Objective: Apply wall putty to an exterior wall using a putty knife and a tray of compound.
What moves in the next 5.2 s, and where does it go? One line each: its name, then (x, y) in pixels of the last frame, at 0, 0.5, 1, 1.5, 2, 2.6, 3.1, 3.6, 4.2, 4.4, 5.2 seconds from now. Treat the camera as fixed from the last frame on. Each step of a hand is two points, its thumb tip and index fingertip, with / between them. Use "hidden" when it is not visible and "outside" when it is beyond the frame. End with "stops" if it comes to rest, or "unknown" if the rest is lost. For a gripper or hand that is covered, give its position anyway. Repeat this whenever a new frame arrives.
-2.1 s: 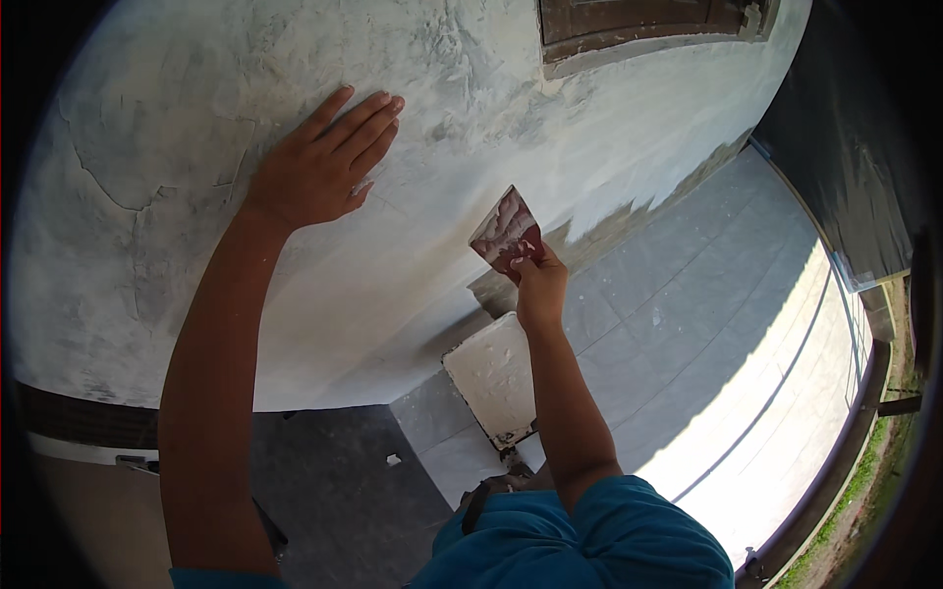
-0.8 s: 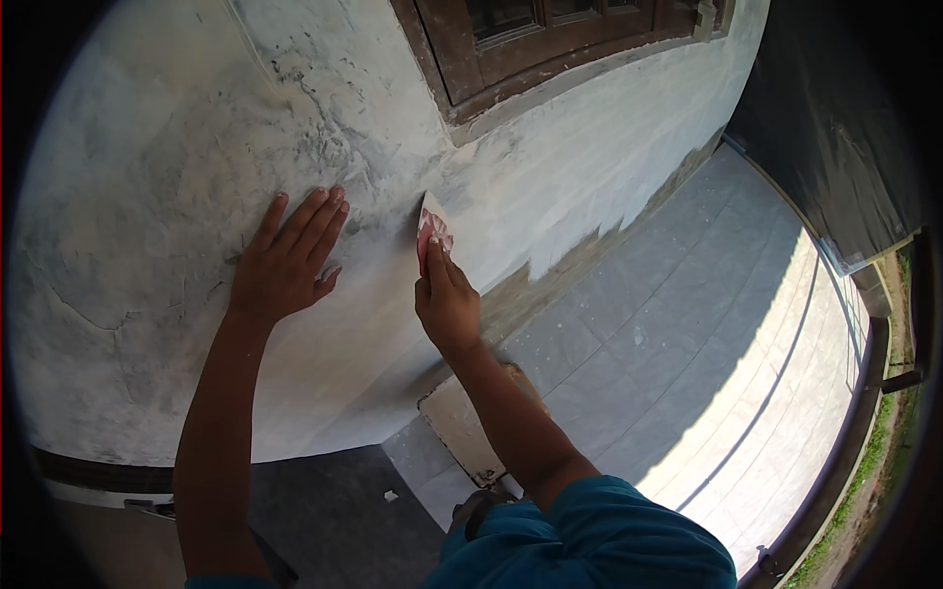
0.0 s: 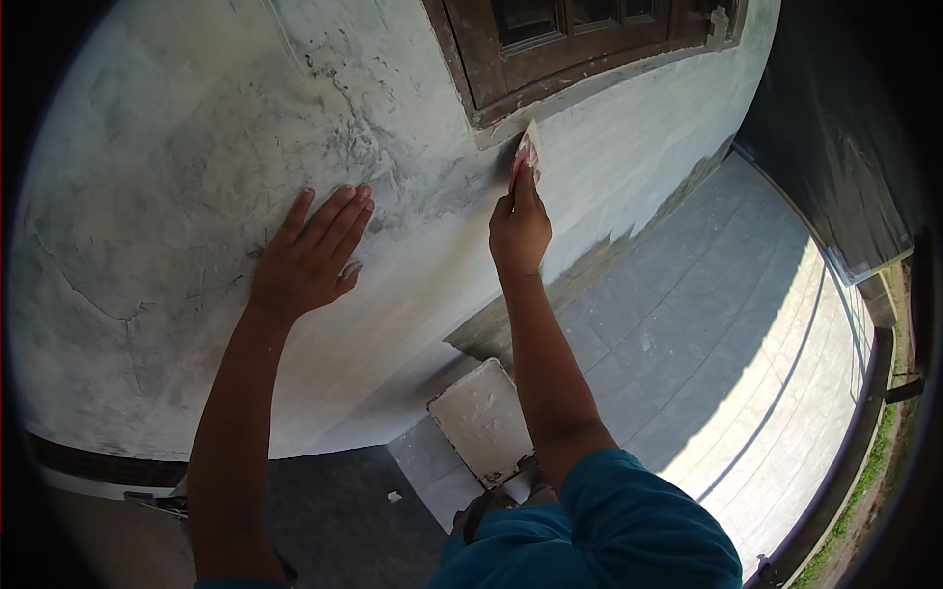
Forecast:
red putty knife: (526, 156) (558, 160) (557, 198) (484, 408) (501, 428) (482, 448) (488, 440) (499, 433) (502, 443) (507, 442) (437, 357)
right hand: (510, 205)/(522, 174) (542, 205)/(554, 181) (544, 231)/(552, 209) (492, 422)/(492, 407) (515, 429)/(519, 429) (490, 439)/(494, 438) (500, 437)/(501, 436) (507, 434)/(511, 434) (514, 442)/(510, 442) (520, 442)/(518, 441) (442, 377)/(443, 362)

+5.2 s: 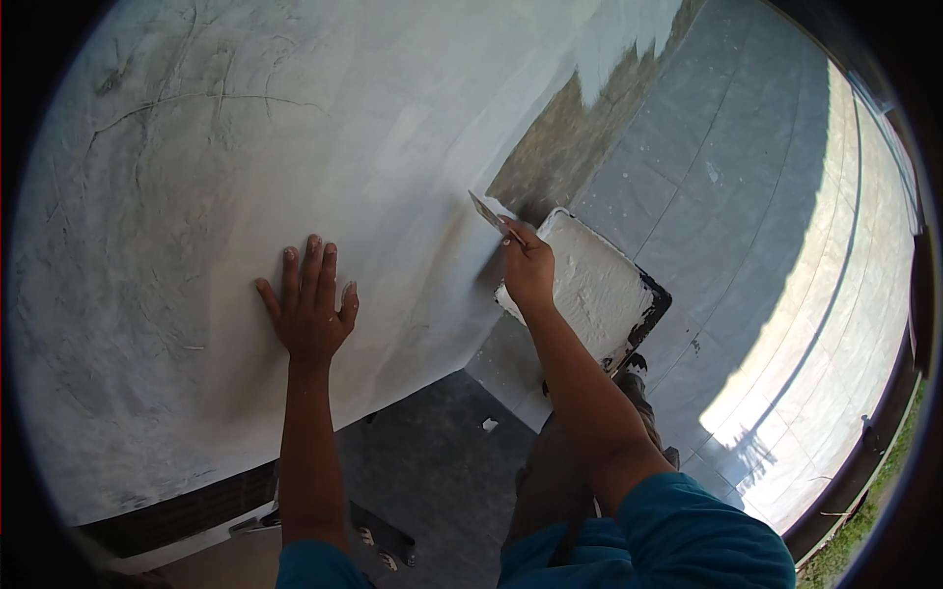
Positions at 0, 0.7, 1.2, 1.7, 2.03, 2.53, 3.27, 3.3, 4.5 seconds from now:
red putty knife: (492, 216) (502, 201) (478, 195) (474, 222) (583, 309) (614, 302) (582, 343) (580, 343) (586, 321)
left hand: (348, 282)/(331, 244) (344, 285)/(335, 253) (349, 280)/(342, 252) (353, 282)/(347, 256) (342, 276)/(338, 252) (493, 335)/(480, 322) (519, 342)/(547, 346) (518, 342)/(547, 346) (511, 345)/(546, 346)
right hand: (508, 242)/(502, 223) (485, 251)/(495, 225) (478, 239)/(483, 212) (472, 257)/(479, 229) (586, 325)/(587, 319) (617, 291)/(624, 290) (593, 330)/(596, 326) (594, 331)/(596, 328) (593, 315)/(597, 313)

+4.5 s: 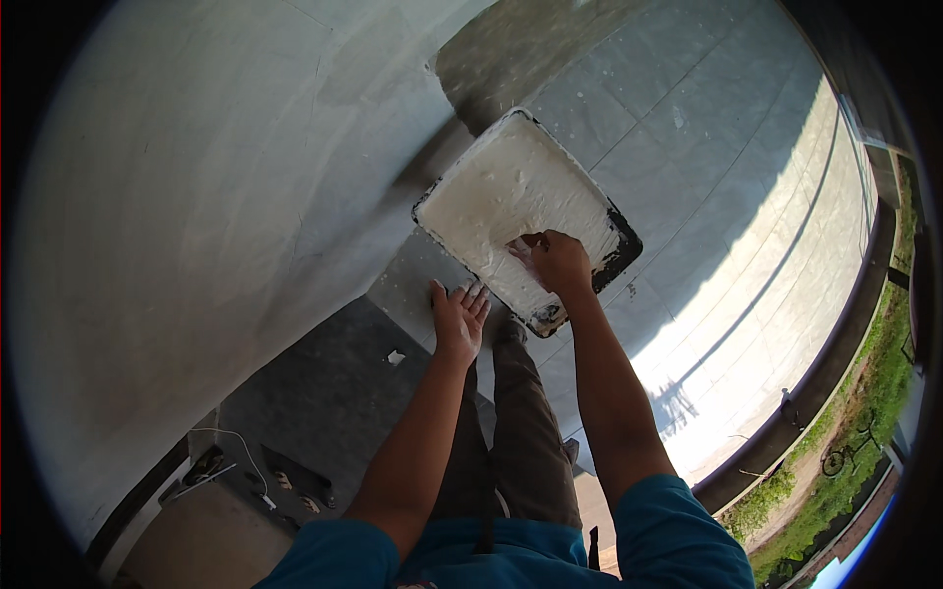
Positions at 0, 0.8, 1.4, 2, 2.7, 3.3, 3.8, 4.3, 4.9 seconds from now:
red putty knife: (526, 255) (532, 271) (536, 264) (461, 96) (416, 161) (450, 80) (395, 144) (419, 103) (399, 119)
right hand: (538, 249)/(540, 245) (557, 269)/(544, 261) (557, 272)/(550, 262) (462, 129)/(467, 106) (417, 185)/(428, 153) (436, 134)/(451, 101) (409, 169)/(412, 138) (422, 133)/(425, 113) (418, 144)/(414, 132)

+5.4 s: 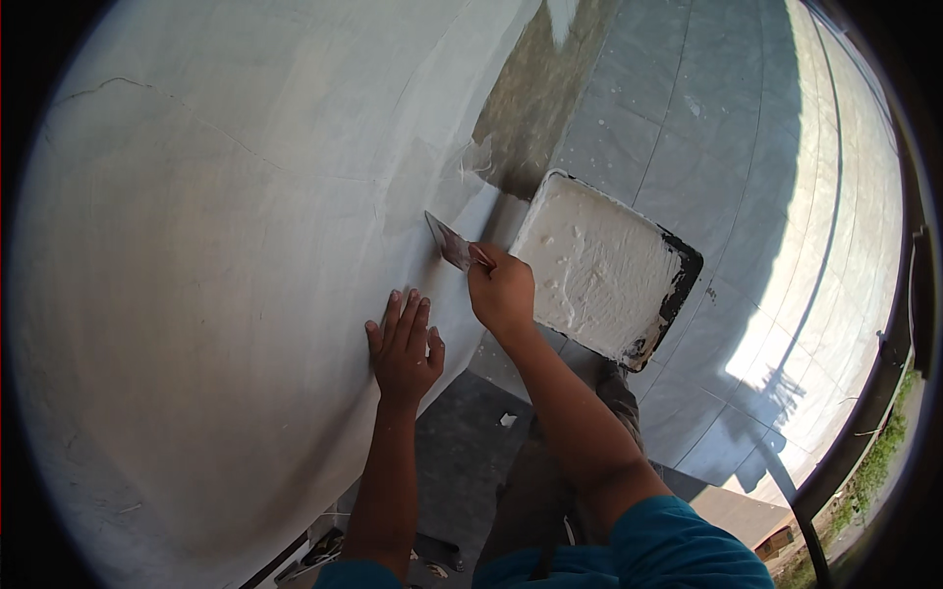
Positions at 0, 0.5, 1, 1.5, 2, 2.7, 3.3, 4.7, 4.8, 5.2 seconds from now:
red putty knife: (452, 244) (457, 245) (476, 234) (472, 237) (498, 215) (516, 153) (485, 163) (602, 304) (605, 284) (608, 295)
right hand: (484, 253)/(478, 238) (493, 254)/(482, 235) (508, 238)/(496, 217) (501, 242)/(493, 223) (519, 231)/(510, 210) (516, 184)/(518, 167) (480, 195)/(483, 168) (611, 294)/(614, 286) (618, 273)/(623, 267) (611, 274)/(617, 269)

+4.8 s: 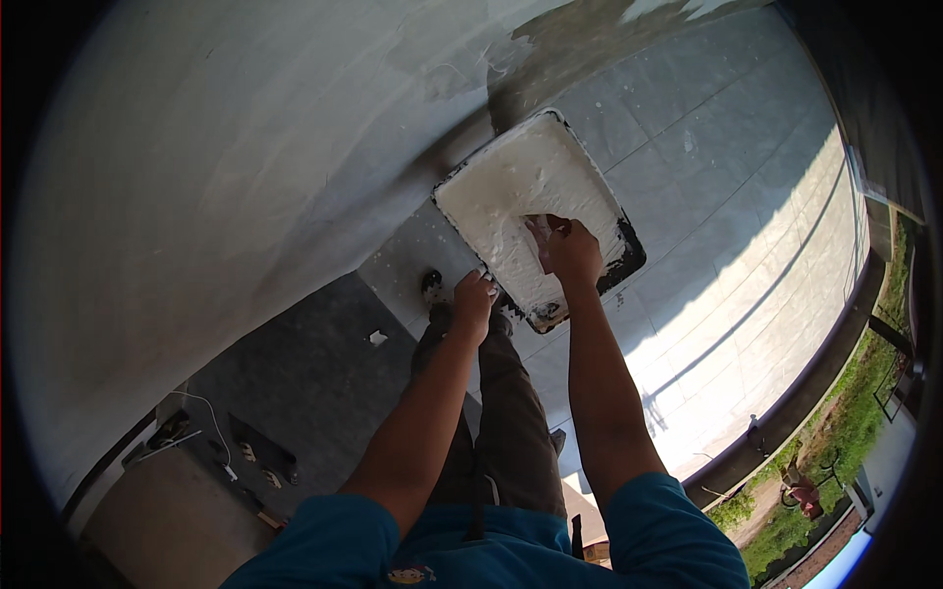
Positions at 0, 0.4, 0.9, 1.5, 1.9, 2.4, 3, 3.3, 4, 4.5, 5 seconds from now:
red putty knife: (541, 239) (540, 250) (529, 285) (543, 265) (562, 260) (568, 245) (396, 64) (467, 19) (343, 106) (366, 114) (414, 106)
left hand: (485, 276)/(492, 268) (480, 281)/(488, 273) (485, 277)/(492, 270) (479, 277)/(485, 266) (445, 281)/(435, 250) (280, 270)/(260, 198) (145, 224)/(124, 155) (147, 222)/(125, 154) (148, 222)/(140, 159) (164, 214)/(153, 144) unknown
right hand: (560, 234)/(565, 231) (553, 232)/(559, 231) (547, 267)/(549, 264) (563, 262)/(555, 257) (578, 265)/(574, 260) (583, 258)/(578, 252) (366, 122)/(396, 80) (427, 82)/(465, 47) (367, 149)/(377, 102) (379, 167)/(392, 126) (400, 169)/(418, 126)

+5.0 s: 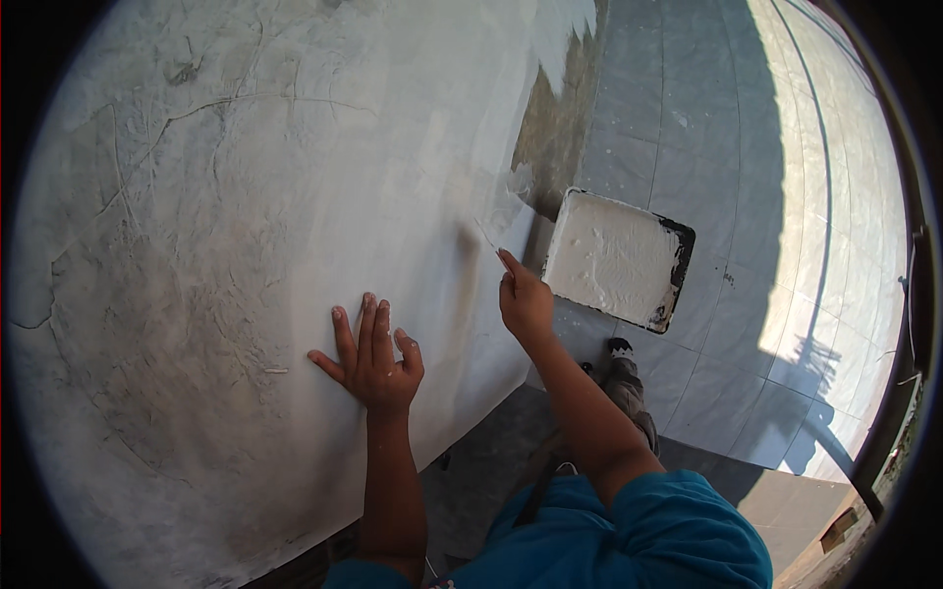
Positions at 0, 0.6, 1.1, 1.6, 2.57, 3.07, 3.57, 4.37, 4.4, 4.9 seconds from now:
red putty knife: (491, 243) (507, 160) (461, 175) (445, 198) (461, 211) (433, 196) (419, 227) (439, 228) (435, 255) (458, 248)
right hand: (504, 278)/(499, 252) (514, 213)/(511, 183) (475, 224)/(472, 190) (449, 237)/(447, 200) (464, 247)/(464, 210) (433, 237)/(435, 197) (427, 277)/(423, 232) (448, 269)/(440, 231) (454, 284)/(442, 247) (476, 273)/(469, 243)

